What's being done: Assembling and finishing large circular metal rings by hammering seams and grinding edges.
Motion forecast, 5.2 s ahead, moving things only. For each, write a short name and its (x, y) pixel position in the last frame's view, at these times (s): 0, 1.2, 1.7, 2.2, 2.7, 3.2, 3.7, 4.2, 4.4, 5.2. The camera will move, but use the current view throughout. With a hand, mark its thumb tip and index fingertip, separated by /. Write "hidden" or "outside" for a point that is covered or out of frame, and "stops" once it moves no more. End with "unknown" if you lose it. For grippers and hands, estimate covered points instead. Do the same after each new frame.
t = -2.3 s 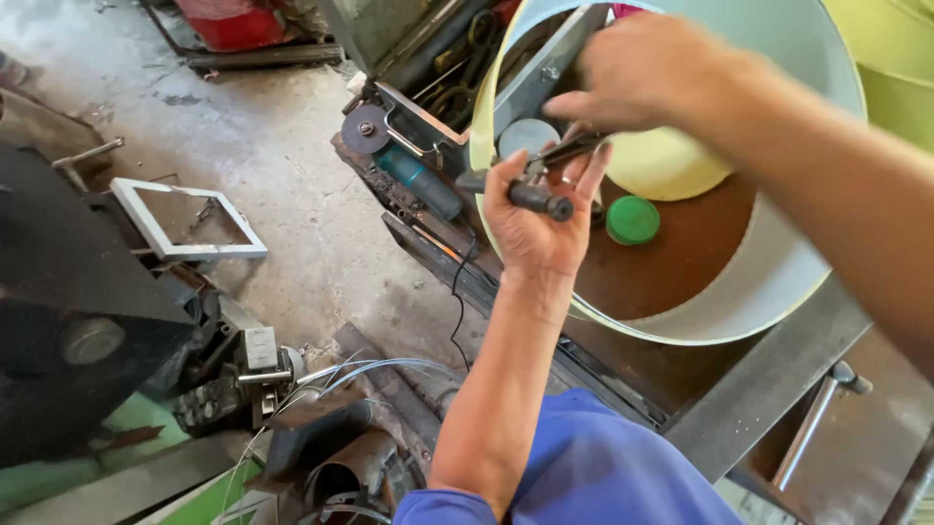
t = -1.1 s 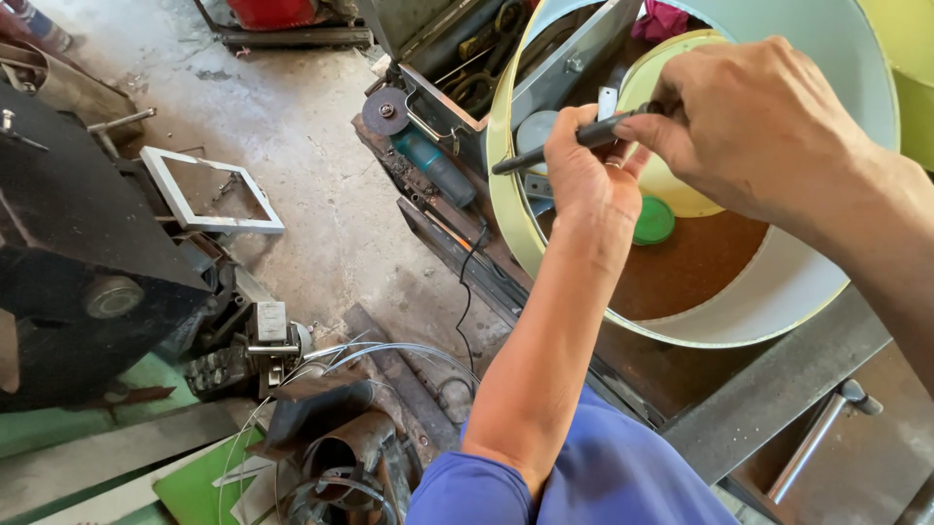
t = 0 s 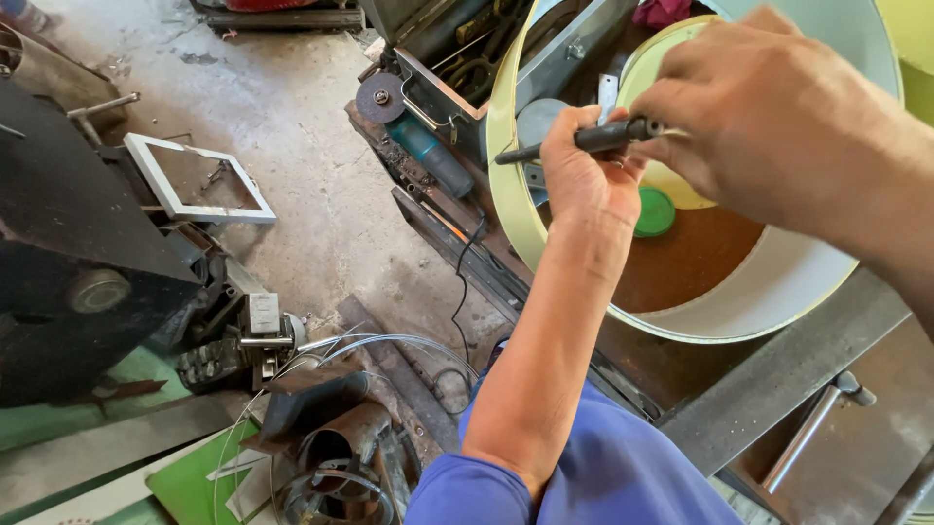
black locking pliers: (595, 139) (590, 137) (588, 140) (609, 127) (618, 137) (585, 166) (527, 222) (550, 273) (601, 389) outside
large sheet-metal ring: (781, 277) (781, 277) (781, 277) (781, 277) (781, 277) (781, 277) (839, 250) (815, 297) (903, 327) outside
left hand: (588, 105)/(592, 110) (580, 108)/(583, 112) (582, 107)/(593, 110) (567, 107)/(572, 113) (550, 108)/(592, 118) (515, 145)/(554, 200) (486, 98)/(484, 87) (492, 17)/(501, 55) outside/(576, 16) (843, 283)/(815, 242)
right hand: (642, 149)/(653, 121) (625, 151)/(652, 123) (619, 176)/(636, 121) (561, 146)/(696, 147) (576, 156)/(661, 131) (677, 116)/(669, 134) (523, 269)/(527, 249) (535, 301)/(545, 281) (575, 378)/(563, 363) outside/(789, 492)

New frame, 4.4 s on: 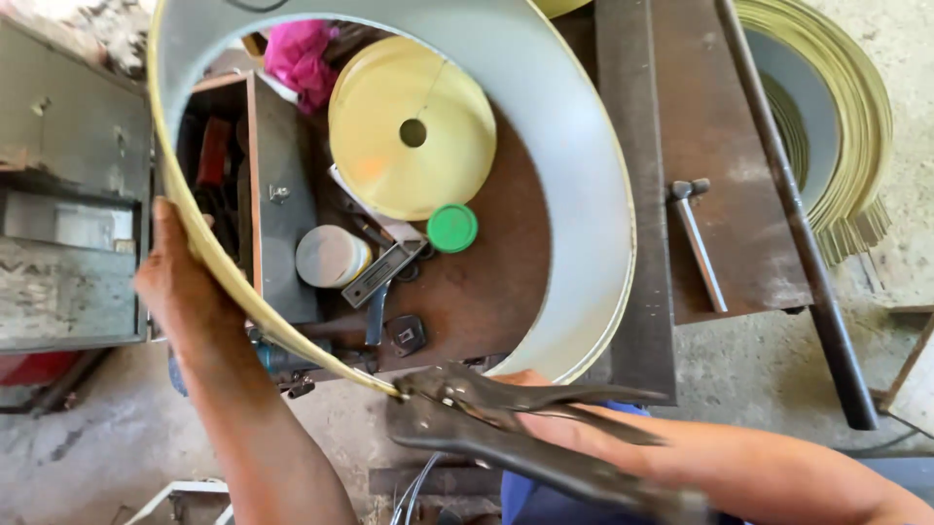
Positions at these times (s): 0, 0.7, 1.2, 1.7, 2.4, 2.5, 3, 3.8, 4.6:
black locking pliers: (511, 435) outside stops
large sheet-metal ring: (584, 219) (831, 82) outside (709, 0) (618, 55) (625, 56) (612, 67) (612, 65) (605, 69)
ball-peen hammer with metal handle: (695, 238) (695, 238) (695, 238) (695, 238) (665, 144) (683, 145) (673, 148) (667, 138) (720, 152)
left hand: (155, 212)/(202, 225) (580, 149)/(536, 140) (625, 213)/(601, 163) (630, 208)/(614, 162) (637, 200)/(623, 151) (645, 202)/(628, 151) (641, 206)/(625, 157) (636, 206)/(622, 157) (633, 205)/(618, 160)
right hand: (506, 423)/(492, 415) (724, 392)/(690, 368) (699, 372)/(640, 358) (765, 362)/(702, 341) (670, 177)/(681, 177) (681, 177)/(691, 181) (674, 171)/(661, 201) (669, 161)/(680, 182) (686, 180)/(664, 211)

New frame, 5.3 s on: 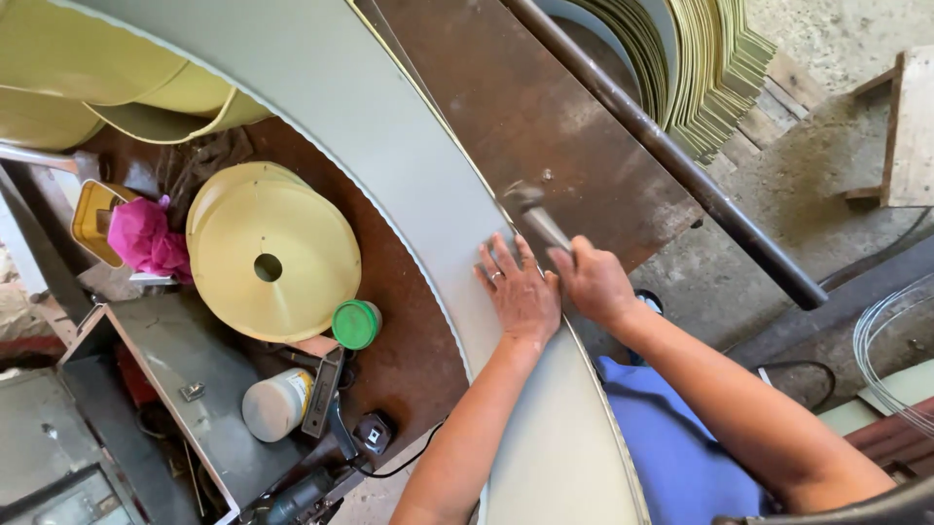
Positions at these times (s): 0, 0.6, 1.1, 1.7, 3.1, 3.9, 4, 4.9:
ball-peen hammer with metal handle: (544, 226) (610, 181) (546, 223) (543, 229) (588, 251) (558, 224) (544, 226) (558, 240)
left hand: (549, 279)/(514, 243) (560, 290)/(522, 250) (556, 290)/(520, 252) (557, 292)/(522, 253) (556, 276)/(521, 246) (598, 307)/(573, 320) (595, 305)/(575, 320) (540, 275)/(518, 248)
right hand: (552, 252)/(571, 262) (595, 216)/(589, 246) (556, 235)/(576, 247) (554, 245)/(574, 253) (564, 295)/(594, 302) (540, 263)/(564, 264) (532, 271)/(554, 262) (535, 271)/(552, 273)

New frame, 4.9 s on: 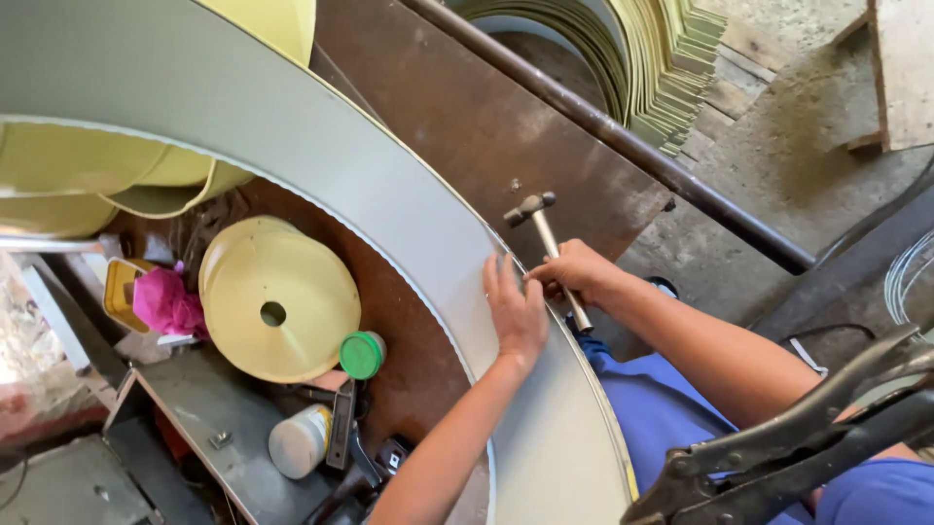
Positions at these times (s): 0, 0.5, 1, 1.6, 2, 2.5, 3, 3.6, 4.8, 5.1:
large sheet-metal ring: (430, 241) (432, 231) (424, 239) (428, 236) (425, 236) (420, 236) (418, 237) (425, 235) (432, 259) (433, 263)
ball-peen hammer with metal handle: (547, 241) (574, 255) (561, 220) (575, 204) (526, 227) (533, 208) (547, 223) (529, 228) (532, 253) (542, 243)
left hand: (531, 279)/(506, 253) (547, 270)/(506, 251) (535, 275)/(508, 248) (537, 274)/(510, 250) (538, 276)/(512, 251) (536, 275)/(509, 249) (533, 273)/(509, 251) (533, 277)/(507, 253) (613, 350)/(583, 353) (603, 342)/(573, 357)
right hand: (528, 274)/(545, 274) (556, 289)/(566, 294) (562, 249)/(576, 261) (553, 238)/(564, 262) (538, 237)/(559, 244) (539, 230)/(562, 236) (549, 243)/(559, 265) (540, 242)/(561, 249) (533, 294)/(547, 286) (534, 269)/(556, 278)

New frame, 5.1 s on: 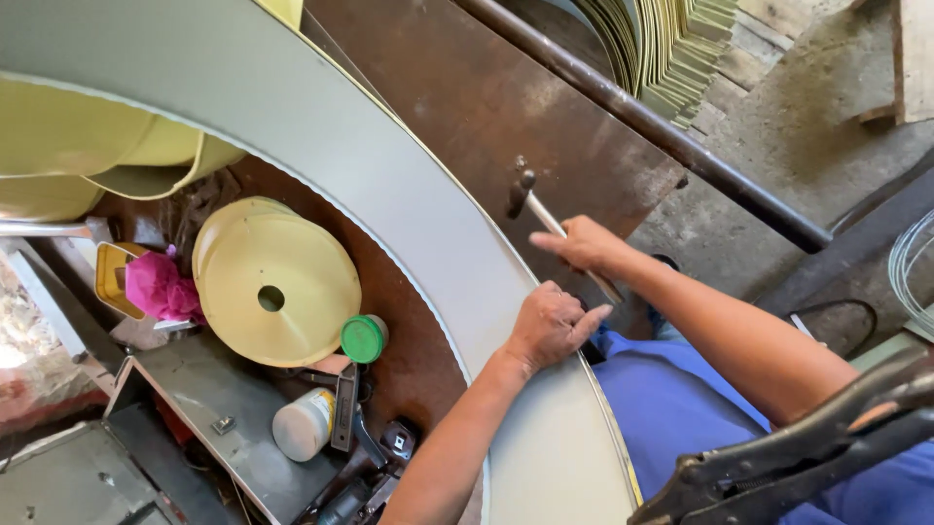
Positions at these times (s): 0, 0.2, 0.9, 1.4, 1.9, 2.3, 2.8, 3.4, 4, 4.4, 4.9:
black locking pliers: (788, 452) (788, 452) (773, 436) (777, 445) (692, 283) (645, 193) (633, 179) stops
large sheet-metal ring: (438, 241) (441, 260) (441, 264) (452, 266) (445, 259) (428, 236) (408, 197) (432, 224) (437, 223) stops
ball-peen hammer with metal handle: (547, 220) (546, 218) (567, 231) (567, 231) (567, 231) (567, 231) (567, 231) (566, 205) (566, 199) (548, 219) (554, 193)
left hand: (609, 318)/(578, 334) (600, 311)/(566, 336) (609, 305)/(571, 330) (622, 329)/(603, 351) (630, 339)/(593, 354) (626, 344)/(588, 357) (638, 345)/(596, 354) (575, 308)/(522, 258) stops
right hand: (539, 248)/(561, 257) (545, 238)/(567, 243) (932, 363)/(856, 412) (921, 361)/(871, 394) unknown

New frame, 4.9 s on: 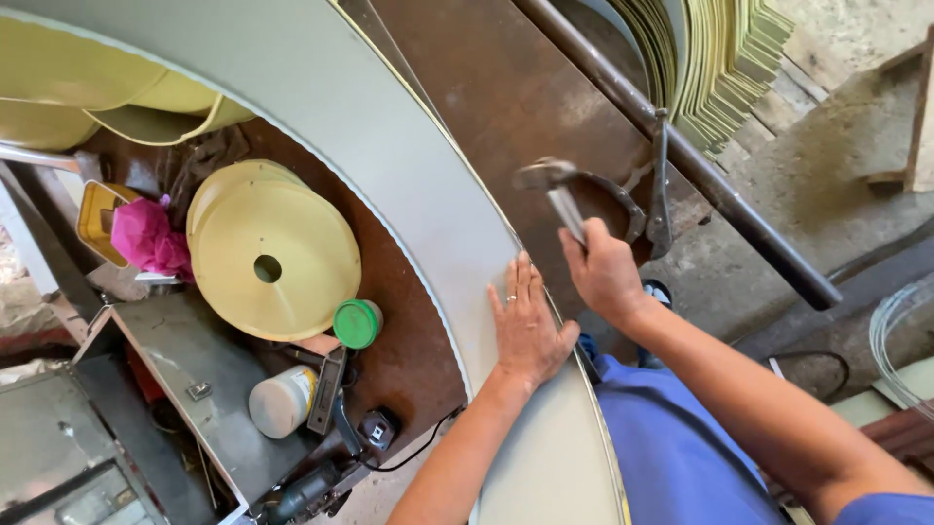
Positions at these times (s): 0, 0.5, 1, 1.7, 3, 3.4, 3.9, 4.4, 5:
ball-peen hammer with metal handle: (566, 210) (540, 229) (625, 192) (583, 219) (537, 217) (577, 214) (555, 245) (576, 209) (554, 224)
left hand: (574, 326)/(533, 268) (572, 325)/(531, 267) (570, 319)/(530, 262) (569, 320)/(531, 262) (572, 316)/(532, 258) (570, 315)/(531, 260) (567, 312)/(528, 259) stops
right hand: (561, 233)/(581, 242) (554, 244)/(574, 247) (602, 224)/(610, 248) (573, 244)/(593, 255) (551, 226)/(569, 243) (589, 232)/(589, 261) (571, 250)/(580, 282) (573, 230)/(577, 248) (572, 243)/(584, 238)

